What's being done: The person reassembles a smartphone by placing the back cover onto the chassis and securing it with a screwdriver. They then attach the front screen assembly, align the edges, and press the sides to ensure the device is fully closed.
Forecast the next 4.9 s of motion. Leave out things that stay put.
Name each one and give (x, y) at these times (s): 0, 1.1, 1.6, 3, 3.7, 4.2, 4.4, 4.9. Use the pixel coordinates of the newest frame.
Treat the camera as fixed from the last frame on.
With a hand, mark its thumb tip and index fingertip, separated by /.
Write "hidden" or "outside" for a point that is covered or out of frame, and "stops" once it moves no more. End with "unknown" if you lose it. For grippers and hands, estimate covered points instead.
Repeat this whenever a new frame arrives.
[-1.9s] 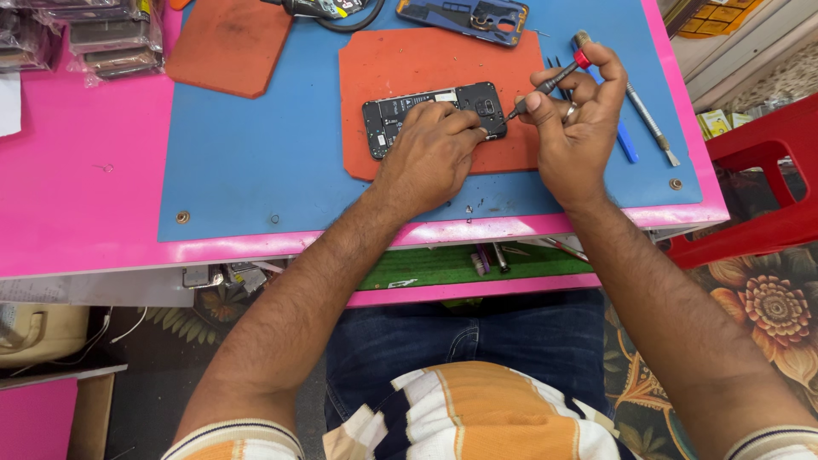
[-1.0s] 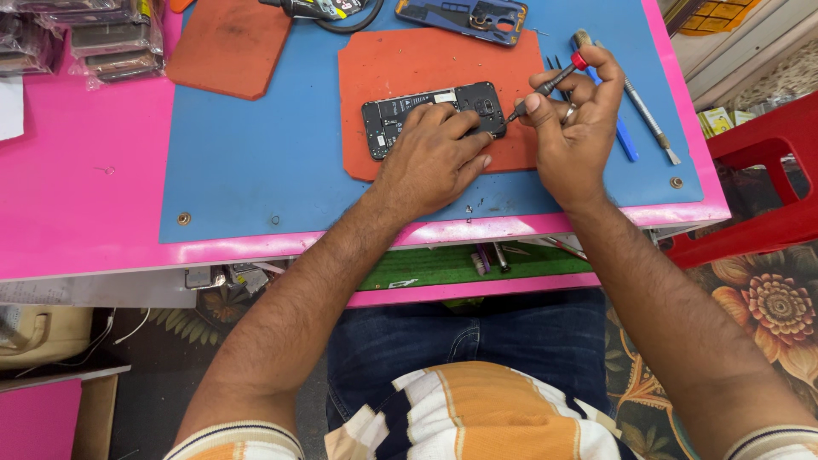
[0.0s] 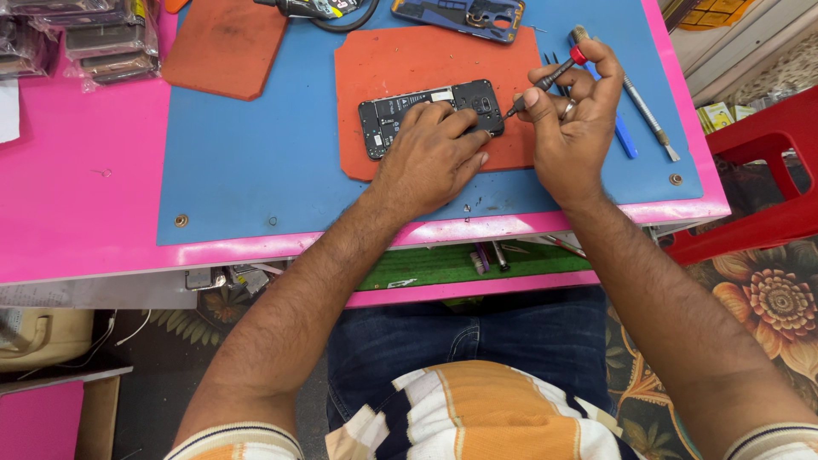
black smartphone chassis: (431, 119) (431, 119) (431, 119) (431, 119) (431, 117) (430, 110) (431, 108) (424, 103)
red-capped precision screwdriver: (542, 84) (531, 92) (528, 91) (504, 86) (544, 11) (495, 44) (493, 45) (490, 27)
left hand: (486, 159)/(483, 139) (484, 157)/(482, 138) (484, 157)/(483, 138) (481, 157)/(481, 131) (461, 149)/(463, 109) (450, 146)/(441, 80) (451, 144)/(438, 83) (449, 145)/(445, 81)
right hand: (533, 91)/(584, 51) (517, 104)/(561, 67) (512, 95)/(559, 53) (498, 75)/(523, 53) (525, 30)/(531, 5) (483, 56)/(473, 35) (482, 57)/(477, 37) (481, 48)/(490, 16)

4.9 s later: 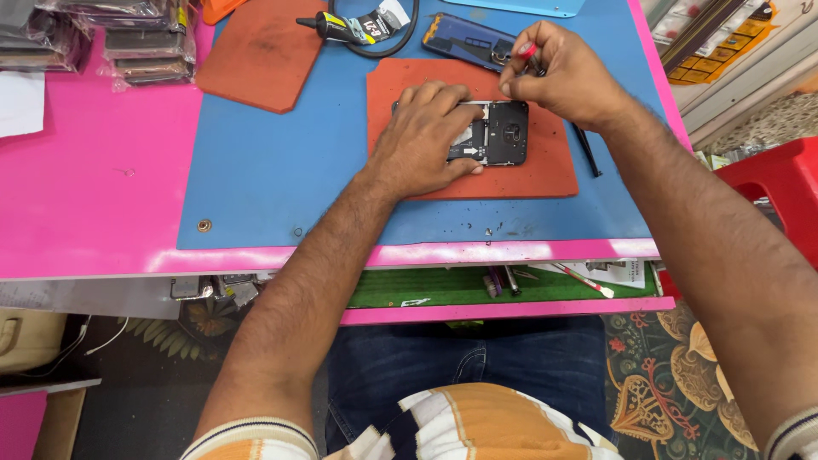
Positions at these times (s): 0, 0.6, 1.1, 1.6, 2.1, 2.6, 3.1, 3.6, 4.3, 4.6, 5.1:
red-capped precision screwdriver: (519, 70) (510, 84) (514, 68) (519, 75) (523, 67) (513, 73) (510, 75) (505, 84) (511, 86) (514, 83) (517, 79)
left hand: (474, 174)/(477, 115) (474, 172)/(479, 114) (474, 173)/(480, 117) (477, 172)/(478, 118) (481, 176)/(485, 136) (482, 179)/(485, 136) (482, 180)/(485, 138) (484, 180)/(485, 140) (477, 90)/(474, 91) (484, 82)/(476, 86) (472, 64)/(461, 66)
right hand: (509, 88)/(520, 60) (497, 102)/(501, 67) (496, 98)/(496, 65) (514, 85)/(493, 54) (528, 51)/(559, 28) (508, 61)/(537, 38) (500, 62)/(532, 34) (503, 67)/(529, 48) (502, 64)/(536, 48) (509, 60)/(540, 46) (514, 54)/(544, 44)

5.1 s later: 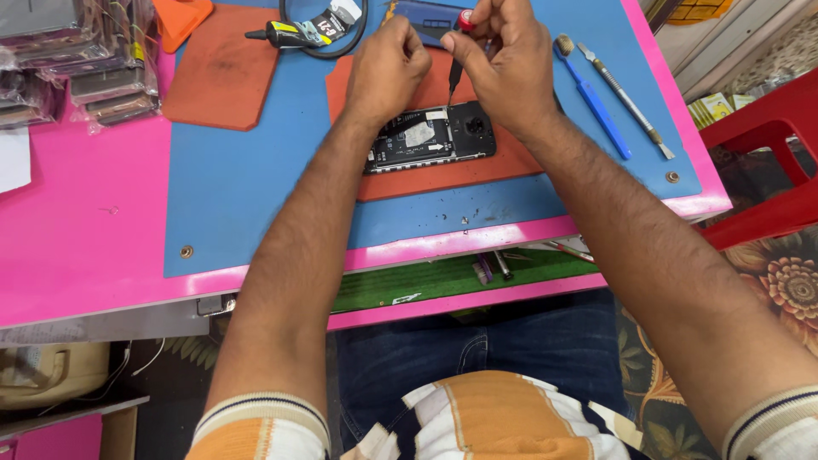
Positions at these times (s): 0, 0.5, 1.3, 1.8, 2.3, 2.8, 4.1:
red-capped precision screwdriver: (458, 60) (444, 55) (527, 27) (518, 29) (506, 22) (502, 23) (490, 67)
left hand: (420, 50)/(409, 54) (425, 65)/(430, 46) (438, 72)/(442, 67) (437, 74)/(434, 63) (431, 73)/(430, 55) (430, 69)/(431, 60) (444, 107)/(436, 104)
right hand: (450, 35)/(476, 19) (442, 51)/(461, 9) (526, 27)/outside (519, 26)/outside (514, 21)/outside (509, 22)/outside (482, 71)/(529, 18)

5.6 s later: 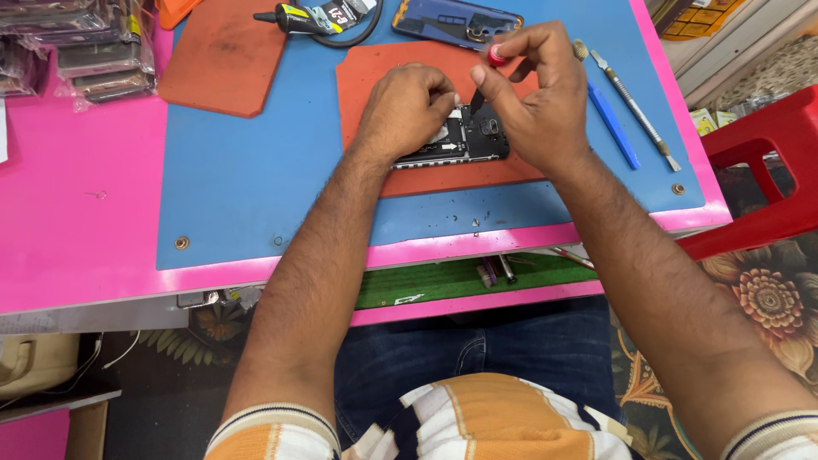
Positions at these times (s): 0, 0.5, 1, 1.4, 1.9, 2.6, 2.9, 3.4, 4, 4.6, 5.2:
red-capped precision screwdriver: (482, 89) (497, 83) (489, 82) (485, 76) (493, 69) (558, 26) (550, 15) (541, 13) (533, 19) (536, 66) (510, 114)
left hand: (456, 99)/(448, 101) (363, 30)/(361, 17) (400, 62)/(397, 63) (399, 55)/(390, 50) (433, 36)/(426, 31) (453, 47)/(454, 34) (456, 47)/(462, 41) (458, 48)/(465, 42) (463, 58)/(465, 50) (455, 37)/(466, 44) (426, 39)/(423, 49)
right hand: (481, 73)/(511, 57) (477, 60)/(518, 39) (474, 68)/(507, 37) (483, 68)/(511, 38) (481, 78)/(517, 31) (554, 30)/outside (554, 18)/outside (542, 12)/outside (529, 22)/outside (529, 69)/(590, 26) (502, 125)/(543, 90)

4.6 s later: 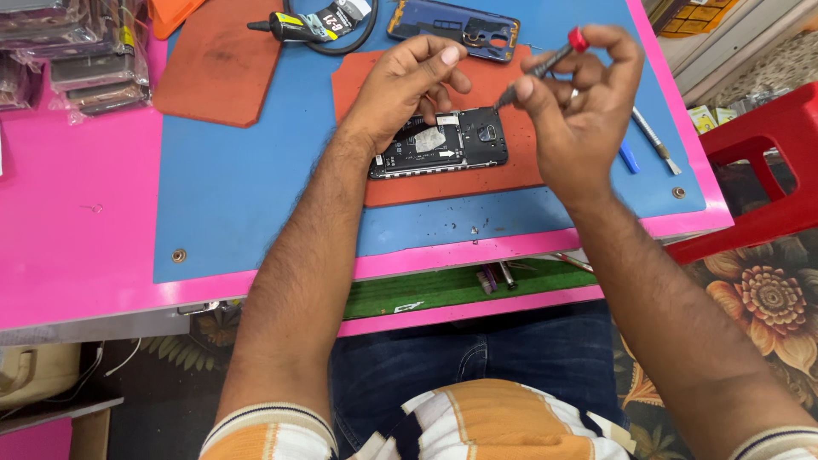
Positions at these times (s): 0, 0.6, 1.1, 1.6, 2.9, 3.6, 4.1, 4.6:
red-capped precision screwdriver: (530, 78) (506, 124) (492, 133) (479, 134) (477, 132) (561, 66) (565, 120) hidden
left hand: (451, 51)/(461, 57) (422, 53)/(420, 62) (423, 56)/(420, 65) (420, 58)/(418, 67) (383, 21)/(392, 45) (431, 50)/(419, 57) (431, 52)/(421, 62) (434, 62)/(422, 74)
right hand: (523, 81)/(581, 39) (498, 135)/(537, 101) (487, 136)/(522, 95) (477, 134)/(505, 107) (467, 123)/(500, 100) (536, 47)/(565, 22) (516, 51)/(523, 34) (451, 36)/(464, 32)

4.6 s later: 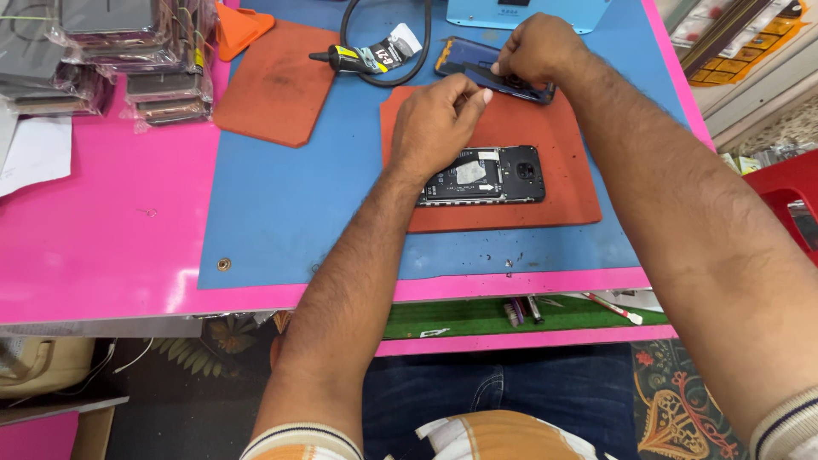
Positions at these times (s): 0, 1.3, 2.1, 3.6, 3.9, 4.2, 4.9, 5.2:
black smartphone chassis: (477, 176) (485, 120) (504, 112) (506, 93) (507, 95) (508, 105) (454, 82) (453, 80)
small black SIM tray: hidden (577, 58) (571, 67) (541, 93) hidden hidden hidden hidden
left hand: (488, 93)/(473, 103) (508, 157)/(483, 81) (526, 107)/(492, 87) (517, 63)/(480, 87) (520, 66)/(481, 89) (524, 72)/(487, 100) (430, 35)/(443, 48) (435, 36)/(446, 47)
right hand: (497, 66)/(510, 64) (580, 65)/(581, 62) (580, 68)/(581, 67) (553, 95)/(553, 91) (555, 91)/(549, 85) (550, 90)/(551, 81) (637, 52)/(647, 42) (555, 82)/(567, 60)

